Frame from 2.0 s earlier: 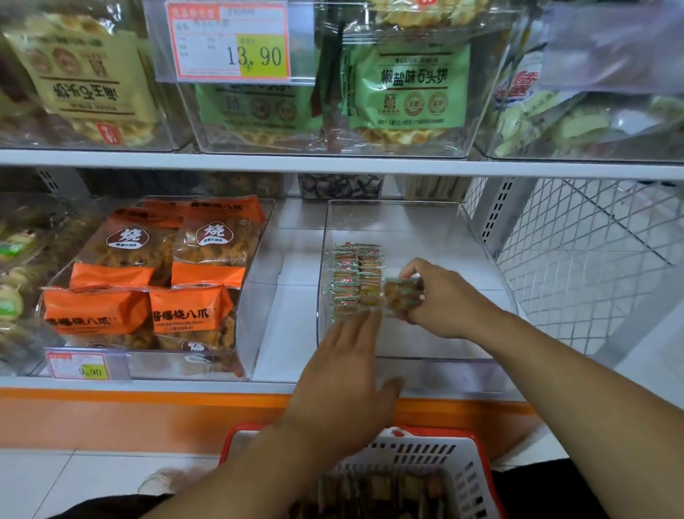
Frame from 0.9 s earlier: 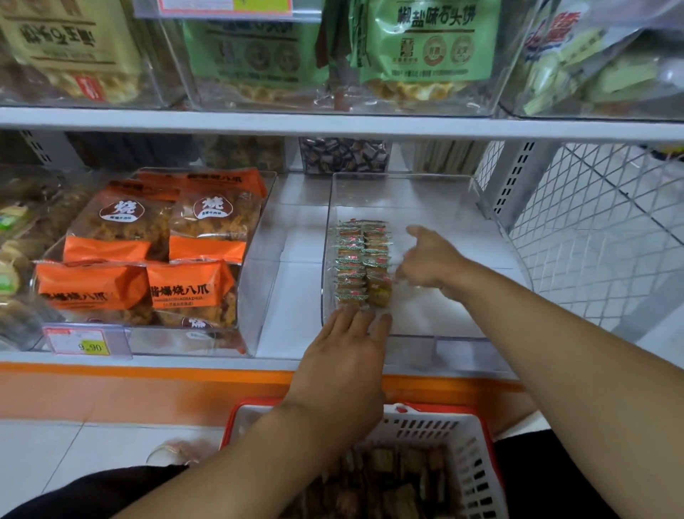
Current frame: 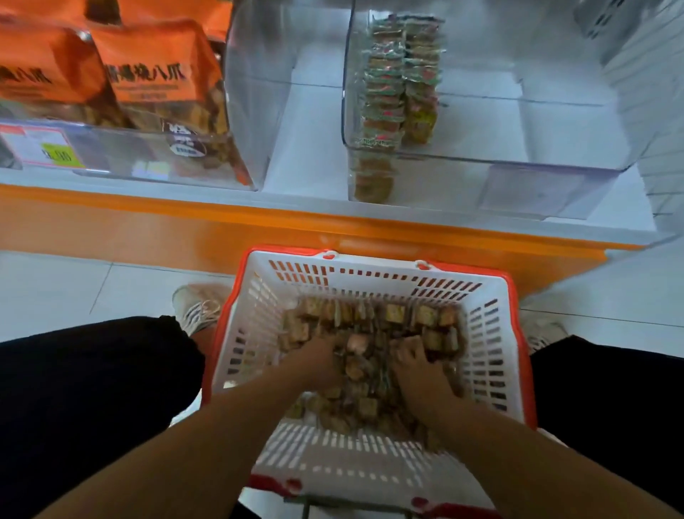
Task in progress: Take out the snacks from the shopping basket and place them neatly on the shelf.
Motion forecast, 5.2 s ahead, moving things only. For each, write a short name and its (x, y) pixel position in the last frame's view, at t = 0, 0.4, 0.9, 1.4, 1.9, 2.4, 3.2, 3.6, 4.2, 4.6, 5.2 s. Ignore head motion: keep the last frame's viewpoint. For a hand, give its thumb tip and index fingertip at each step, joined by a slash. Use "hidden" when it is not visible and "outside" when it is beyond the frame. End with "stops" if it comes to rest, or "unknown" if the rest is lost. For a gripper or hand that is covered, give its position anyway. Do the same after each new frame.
handful of wrapped snack cakes: hidden (367, 348) (368, 346) (378, 287) (431, 140) (389, 128) (392, 130) (386, 98) (398, 132) (387, 159) (390, 147)
small stack of wrapped snack cakes: hidden hidden hidden hidden hidden hidden hidden (452, 31) (438, 88) (508, 34) (469, 78)
left hand: (353, 373)/(354, 345) (359, 371)/(369, 329) (347, 348)/(355, 345) (366, 258)/(387, 259) outside/(475, 120) (367, 65)/(435, 109) (395, 34)/(441, 45) (416, 69)/outside (441, 118)/(427, 32) (434, 98)/(428, 20) (383, 32)/(445, 68)
right hand: (404, 375)/(391, 343) (392, 371)/(380, 331) (379, 362)/(384, 348) (372, 341)/(368, 292) (363, 199)/(385, 117) (348, 180)/outside (441, 97)/(432, 4) (481, 45)/outside (455, 100)/(409, 74) (533, 40)/outside (474, 86)/(444, 31)

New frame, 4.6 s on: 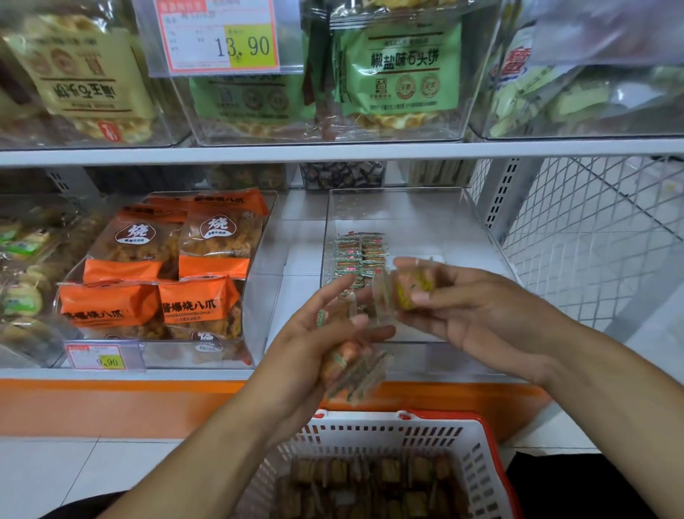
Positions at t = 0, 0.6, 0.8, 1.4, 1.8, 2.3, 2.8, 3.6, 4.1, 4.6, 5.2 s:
handful of wrapped snack cakes: (351, 362) (352, 350) (364, 368) (371, 382) (374, 380) (369, 373) (348, 322) (354, 285) (363, 288) (353, 287) (366, 313)
small stack of wrapped snack cakes: (406, 290) (393, 307) (391, 317) (383, 308) (377, 304) stops
left hand: (371, 330)/(364, 280) (340, 291)/(378, 301) (354, 297)/(387, 304) (372, 327)/(369, 323) (370, 326)/(367, 321) (365, 320)/(375, 327) (317, 301)/(346, 290) (347, 291)/(347, 273) (346, 299)/(349, 280) (323, 283)/(329, 273) (351, 283)/(347, 273)
right hand: (415, 304)/(388, 271) (394, 319)/(374, 284) (389, 334)/(371, 292) (389, 335)/(380, 295) (387, 327)/(392, 254) (384, 330)/(387, 258) (336, 335)/(347, 297) (377, 287)/(372, 276) (390, 292)/(380, 288) (411, 282)/(405, 243) (375, 341)/(373, 271)

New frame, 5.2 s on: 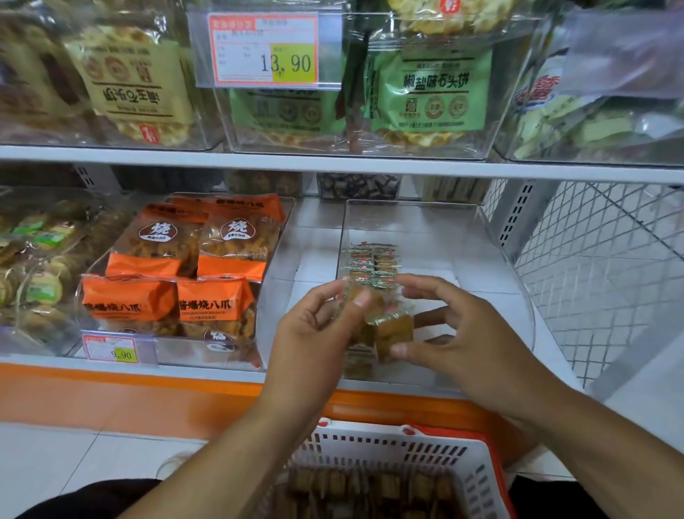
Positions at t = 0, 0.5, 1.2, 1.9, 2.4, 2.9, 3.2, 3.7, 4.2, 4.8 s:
handful of wrapped snack cakes: (381, 323) (423, 304) (397, 343) (400, 353) (398, 353) (398, 355) (400, 356) (396, 356) (395, 354) (390, 358)
left hand: (369, 292)/(364, 282) (377, 315)/(379, 304) (394, 377)/(383, 337) (393, 381)/(381, 330) (393, 381)/(380, 329) (394, 381)/(383, 330) (391, 386)/(382, 333) (391, 390)/(384, 333) (392, 401)/(381, 335) (349, 489)/(347, 470)
right hand: (389, 352)/(390, 282) (410, 333)/(427, 290) (423, 354)/(402, 328) (403, 350)/(413, 353) (419, 357)/(410, 327) (400, 352)/(403, 318) (412, 348)/(417, 347) (384, 347)/(404, 356) (396, 335)/(400, 346) (384, 429)/(374, 427)

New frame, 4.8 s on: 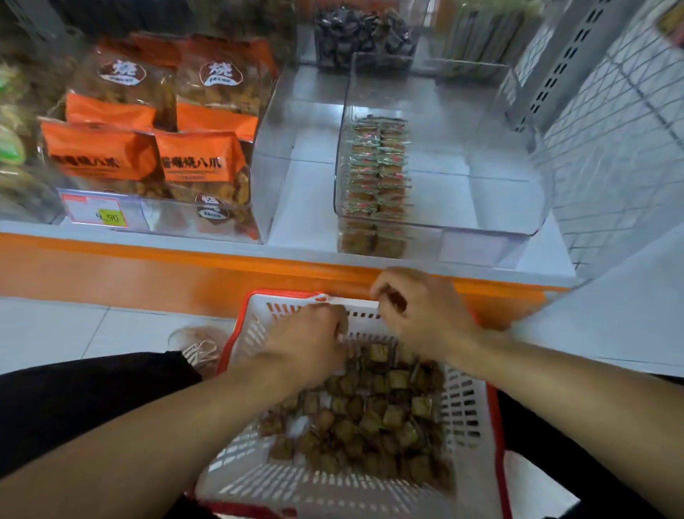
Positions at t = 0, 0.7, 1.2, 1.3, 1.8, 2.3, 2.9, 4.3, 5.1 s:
handful of wrapped snack cakes: hidden (317, 349) (317, 357) (319, 359) (323, 342) (352, 263) (384, 189) (371, 132) (409, 173)
small stack of wrapped snack cakes: hidden hidden hidden hidden hidden hidden (409, 198) (456, 115) (427, 142)
left hand: (345, 345)/(344, 331) (314, 364)/(297, 339) (320, 375)/(315, 358) (323, 377)/(318, 352) (333, 370)/(337, 332) (344, 262)/(365, 254) (377, 158)/(395, 176) (360, 99)/(396, 138) (404, 134)/(420, 179)
right hand: (383, 294)/(372, 293) (356, 367)/(342, 332) (338, 371)/(330, 336) (334, 371)/(329, 337) (336, 356)/(323, 342) (374, 276)/(372, 242) (425, 198)/(403, 141) (431, 137)/(457, 95) (426, 149)/(429, 132)

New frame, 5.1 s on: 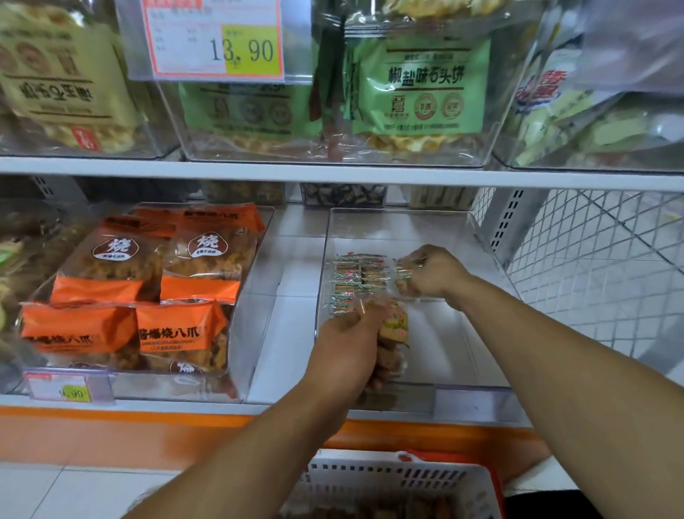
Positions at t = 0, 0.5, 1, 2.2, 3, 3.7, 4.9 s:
handful of wrapped snack cakes: (389, 332) (390, 332) (390, 325) (388, 291) (377, 284) (396, 310) (400, 292)
left hand: (380, 295)/(401, 336) (381, 297)/(398, 331) (379, 292)/(400, 327) (379, 303)/(362, 277) (370, 300)/(346, 269) (405, 310)/(393, 289) (415, 354)/(397, 328)
right hand: (405, 284)/(407, 268) (405, 278)/(417, 254) (409, 278)/(419, 251) (427, 307)/(406, 266) (402, 285)/(386, 302) (401, 342)/(381, 312) (403, 295)/(422, 259)

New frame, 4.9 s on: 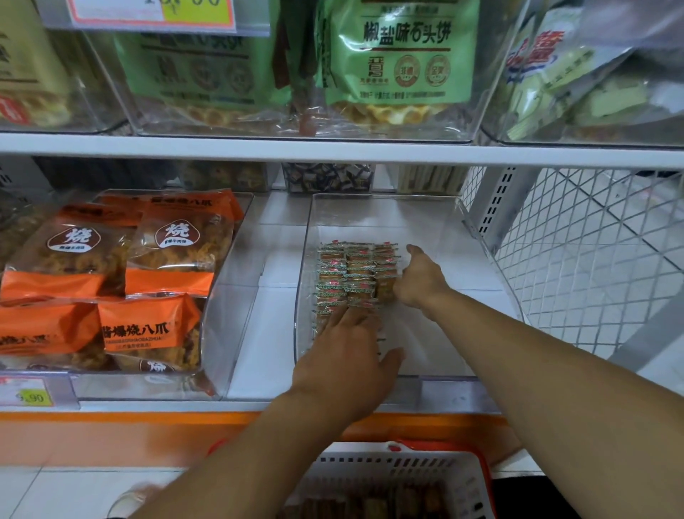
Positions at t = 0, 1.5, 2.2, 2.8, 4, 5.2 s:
handful of wrapped snack cakes: hidden outside outside outside (315, 347) (337, 360)
left hand: (401, 344)/(383, 318) outside outside outside (338, 364)/(354, 350) (316, 312)/(341, 300)
right hand: (390, 284)/(409, 246) outside outside outside (341, 367)/(322, 298) (345, 402)/(349, 329)

